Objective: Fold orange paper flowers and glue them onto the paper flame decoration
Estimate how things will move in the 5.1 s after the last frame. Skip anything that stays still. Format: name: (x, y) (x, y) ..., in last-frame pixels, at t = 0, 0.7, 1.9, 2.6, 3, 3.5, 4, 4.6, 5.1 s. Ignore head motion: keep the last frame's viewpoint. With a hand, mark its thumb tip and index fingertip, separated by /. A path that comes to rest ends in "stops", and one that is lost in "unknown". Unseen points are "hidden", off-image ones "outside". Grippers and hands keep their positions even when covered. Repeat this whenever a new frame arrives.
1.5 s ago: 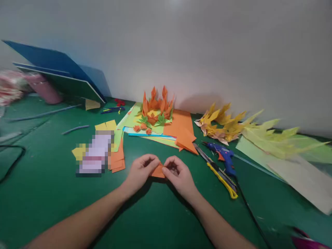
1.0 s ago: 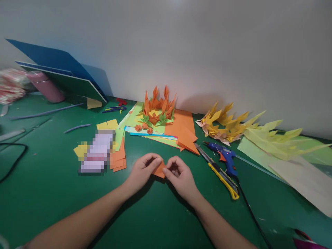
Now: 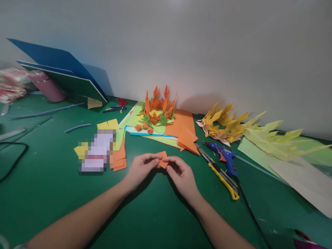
left hand: (163, 160)/(162, 158) (161, 160)/(161, 159) (165, 165)/(165, 162) (166, 166)/(165, 159) (167, 167)/(166, 161) (166, 168)/(161, 158) (169, 167)/(161, 158) (170, 167)/(159, 167) (170, 167)/(162, 165)
right hand: (167, 167)/(164, 162) (163, 170)/(160, 166) (166, 163)/(168, 168) (165, 164)/(169, 168) (165, 165)/(172, 166) (165, 168)/(170, 159) (165, 166)/(172, 156) (168, 164)/(167, 161) (168, 164)/(167, 165)

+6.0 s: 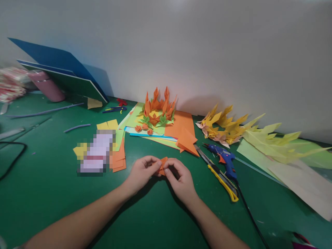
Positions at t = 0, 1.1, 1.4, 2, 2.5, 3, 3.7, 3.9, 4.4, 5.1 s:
small folded orange paper: (162, 167) (160, 166) (160, 166) (162, 164) (164, 164) (163, 166) (164, 163) (167, 162) (161, 160) (163, 163)
left hand: (166, 163)/(162, 166) (164, 169)/(161, 158) (166, 167)/(158, 157) (167, 167)/(158, 155) (166, 164)/(157, 155) (164, 166)/(159, 154) (166, 166)/(156, 153) (167, 165)/(155, 164) (164, 159)/(164, 163) (168, 166)/(167, 164)
right hand: (165, 169)/(164, 172) (166, 167)/(165, 169) (167, 166)/(162, 168) (169, 168)/(162, 170) (168, 166)/(170, 163) (168, 166)/(171, 164) (168, 166)/(170, 159) (171, 164)/(170, 162) (165, 168)/(159, 167) (166, 165)/(166, 169)

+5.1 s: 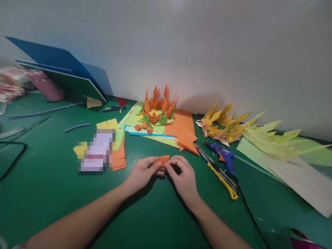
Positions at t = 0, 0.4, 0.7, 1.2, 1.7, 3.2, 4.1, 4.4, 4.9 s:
small folded orange paper: (162, 161) (163, 161) (166, 163) (173, 166) (173, 165) (178, 172) (177, 174) stops
left hand: (167, 164)/(167, 163) (169, 167)/(169, 164) (173, 170)/(172, 165) (179, 175)/(179, 168) (180, 170)/(171, 159) (179, 170)/(174, 170) (181, 170)/(176, 171) (179, 169)/(173, 163) (175, 171)/(178, 170)
right hand: (166, 163)/(166, 168) (167, 164)/(167, 169) (171, 167)/(171, 171) (177, 169)/(179, 171) (174, 168)/(178, 174) (180, 170)/(180, 168) (179, 170)/(180, 172) (178, 170)/(179, 170) (177, 170)/(180, 172)

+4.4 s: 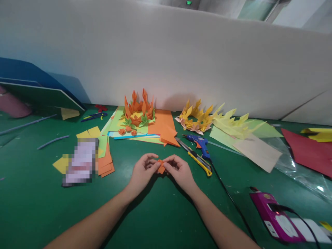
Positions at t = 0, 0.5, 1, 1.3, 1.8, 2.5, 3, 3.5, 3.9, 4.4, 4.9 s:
small folded orange paper: (161, 167) (162, 170) (160, 166) (159, 168) (164, 173) (160, 170) (162, 169) (161, 166) (163, 173) (165, 169) (162, 170)
left hand: (163, 163)/(158, 159) (161, 166)/(163, 165) (163, 167)/(159, 162) (164, 169)/(159, 162) (165, 174)/(159, 163) (162, 166)/(154, 158) (164, 166)/(157, 158) (164, 167)/(160, 161) (164, 169)/(161, 171) (164, 166)/(161, 161) (160, 164)/(163, 166)
right hand: (162, 164)/(164, 164) (161, 164)/(165, 166) (162, 165)/(167, 169) (162, 166)/(167, 170) (164, 161)/(163, 169) (163, 167)/(159, 170) (166, 165)/(163, 168) (165, 164)/(165, 166) (163, 167)/(165, 171) (166, 166)/(166, 165) (163, 166)/(166, 166)

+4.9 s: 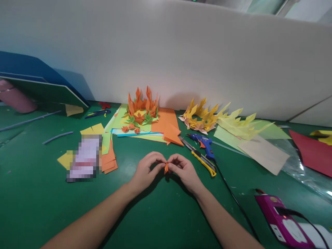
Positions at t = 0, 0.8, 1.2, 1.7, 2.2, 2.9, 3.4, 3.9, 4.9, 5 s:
left hand: (164, 162)/(166, 165) (164, 162)/(162, 166) (164, 162)/(163, 167) (167, 164)/(164, 166) (169, 163)/(164, 164) (168, 165)/(165, 161) (170, 168)/(164, 165) (169, 167)/(165, 164) (164, 168)/(165, 167) (163, 169)/(164, 167)

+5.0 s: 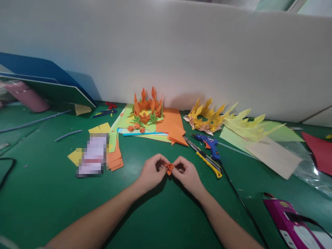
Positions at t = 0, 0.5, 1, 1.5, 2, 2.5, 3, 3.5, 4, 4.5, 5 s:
small folded orange paper: (169, 169) (170, 165) (170, 163) (168, 159) (170, 161) (171, 161) (169, 161) (169, 162) (168, 166) (171, 163) (171, 161)
left hand: (168, 168)/(168, 166) (172, 163)/(168, 159) (170, 163)/(168, 163) (163, 158)/(168, 160) (165, 161)/(170, 161) (165, 162)/(170, 162) (163, 162)/(166, 163) (165, 164)/(166, 164) (172, 159)/(168, 160) (174, 162)/(171, 161) (172, 161)/(168, 158)
right hand: (169, 168)/(174, 169) (172, 164)/(174, 167) (172, 163)/(174, 162) (172, 160)/(173, 164) (172, 161)/(174, 165) (172, 162)/(173, 165) (173, 165)/(174, 167) (174, 164)/(174, 166) (173, 167)/(170, 171) (176, 163)/(173, 168) (175, 164)/(174, 168)

